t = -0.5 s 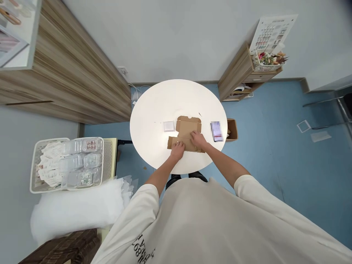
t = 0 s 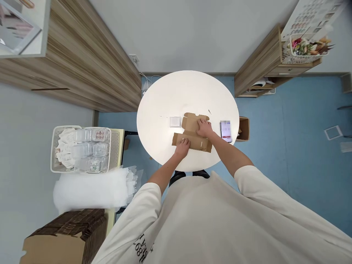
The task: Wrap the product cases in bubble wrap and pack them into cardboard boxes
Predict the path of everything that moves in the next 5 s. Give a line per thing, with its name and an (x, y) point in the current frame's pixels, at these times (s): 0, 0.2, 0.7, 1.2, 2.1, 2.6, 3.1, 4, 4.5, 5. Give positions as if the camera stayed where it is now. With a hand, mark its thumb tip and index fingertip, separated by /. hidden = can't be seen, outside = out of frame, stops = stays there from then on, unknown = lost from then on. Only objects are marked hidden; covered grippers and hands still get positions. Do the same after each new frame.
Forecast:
left hand: (187, 148)/(190, 143) (186, 147)/(190, 142) (188, 148)/(191, 142) (173, 144)/(171, 138) (186, 142)/(183, 141) (185, 144)/(183, 143) (183, 145)/(183, 145) (183, 148)/(189, 137) (183, 151)/(189, 136) (183, 151)/(189, 137)
right hand: (197, 130)/(198, 122) (195, 132)/(197, 124) (193, 147)/(194, 134) (193, 148)/(194, 133) (192, 150)/(194, 133) (193, 150)/(195, 132) (193, 150)/(195, 132) (207, 152)/(212, 142) (206, 148)/(211, 137) (207, 148)/(204, 142)

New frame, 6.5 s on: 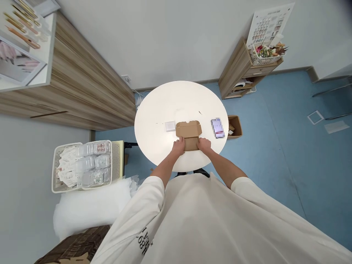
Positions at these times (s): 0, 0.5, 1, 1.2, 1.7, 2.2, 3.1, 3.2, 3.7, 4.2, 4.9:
bubble-wrapped product case: (170, 126) (170, 126) (170, 126) (170, 126) (170, 126) (170, 126) (183, 141) (187, 142) (190, 144) (186, 143) (186, 143)
left hand: (184, 153)/(185, 139) (183, 152)/(186, 139) (183, 152)/(185, 139) (183, 152)/(185, 139) (171, 133)/(169, 131) (171, 129)/(167, 129) (182, 143)/(180, 145) (184, 146)/(183, 147) (183, 143)/(182, 140) (179, 134)/(176, 132) (175, 129)/(178, 134)
right hand: (200, 142)/(200, 143) (199, 143)/(200, 144) (196, 151)/(195, 137) (197, 151)/(194, 137) (197, 151)/(193, 137) (197, 151)/(193, 137) (196, 151)/(193, 136) (196, 151)/(193, 135) (197, 151)/(193, 135) (200, 132)/(204, 129) (200, 128)/(197, 133)

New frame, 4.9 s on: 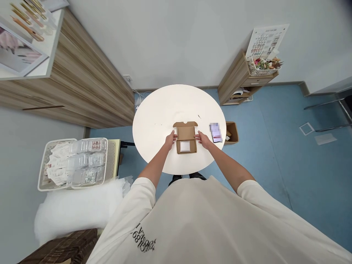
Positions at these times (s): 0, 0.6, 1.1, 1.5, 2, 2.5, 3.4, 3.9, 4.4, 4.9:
left hand: (174, 131)/(177, 137) (169, 126)/(176, 132) (175, 147)/(176, 144) (176, 155)/(178, 148) (177, 148)/(174, 138) (175, 140)/(172, 135) (173, 140)/(174, 140) (170, 141)/(173, 135) (171, 147)/(172, 134) (171, 147)/(172, 138)
right hand: (198, 132)/(195, 137) (198, 126)/(192, 130) (193, 146)/(192, 144) (193, 153)/(191, 147) (192, 147)/(192, 139) (192, 142)/(190, 137) (192, 143)/(189, 138) (191, 142)/(189, 136) (189, 147)/(190, 137) (188, 148)/(189, 138)

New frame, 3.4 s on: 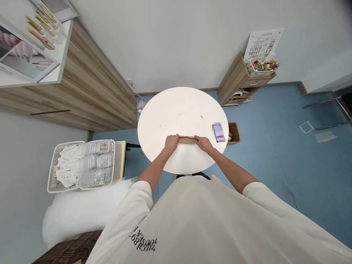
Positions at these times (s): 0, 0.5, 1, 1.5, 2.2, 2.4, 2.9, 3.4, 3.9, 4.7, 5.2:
brown cardboard mailer box: (187, 140) (185, 140) (186, 140) (186, 142) (184, 148) (184, 150) (195, 144) (229, 139) (251, 133) hidden hidden
left hand: (178, 141)/(178, 140) (175, 141)/(178, 136) (176, 147)/(177, 134) (176, 147)/(177, 138) (179, 163)/(178, 151) (180, 164)/(180, 153) (192, 157)/(191, 146) (223, 152)/(224, 141) (241, 145)/(242, 137) (224, 145)/(225, 138) (198, 156)/(197, 146)
right hand: (196, 142)/(194, 138) (196, 142)/(193, 136) (194, 147)/(194, 137) (193, 147)/(194, 138) (191, 157)/(191, 150) (191, 159)/(190, 153) (201, 154)/(203, 145) (234, 149)/(237, 142) (253, 144)/(255, 140) (235, 141)/(232, 137) (209, 149)/(206, 144)

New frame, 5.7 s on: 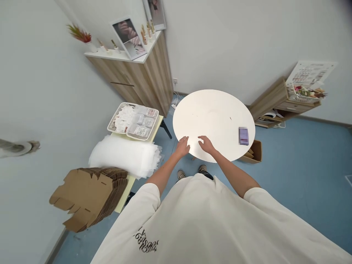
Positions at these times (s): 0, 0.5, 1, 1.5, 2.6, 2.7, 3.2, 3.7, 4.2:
clear plastic product case: hidden hidden hidden (144, 122) (159, 114) (170, 116) (207, 130) (211, 134) (212, 133)
left hand: (189, 145)/(189, 137) (176, 142)/(174, 136) (160, 137)/(158, 131) (139, 125)/(139, 120) (163, 117)/(158, 111) (173, 120)/(169, 114) (207, 136)/(206, 130) (211, 139)/(210, 134) (209, 139)/(209, 134)
right hand: (200, 142)/(197, 137) (184, 135)/(181, 133) (168, 131)/(165, 129) (149, 126)/(147, 124) (164, 114)/(165, 116) (174, 117)/(175, 118) (213, 132)/(211, 131) (216, 138)/(214, 135) (217, 138)/(215, 136)

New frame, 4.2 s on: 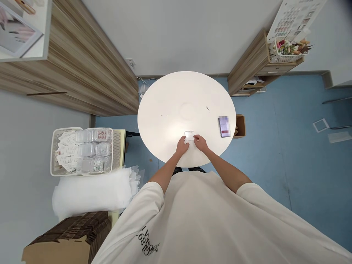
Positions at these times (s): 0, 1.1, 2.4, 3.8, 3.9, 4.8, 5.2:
left hand: (188, 144)/(187, 137) (185, 135)/(185, 133) (186, 133)/(185, 131) (185, 141)/(184, 135) (186, 141)/(184, 135) (162, 141)/(162, 137) (125, 149)/(126, 144)
right hand: (196, 141)/(193, 137) (193, 135)/(190, 136) (193, 136)/(190, 135) (196, 136)/(193, 133) (196, 138)/(193, 134) (180, 133)/(176, 131) (141, 142)/(137, 141)

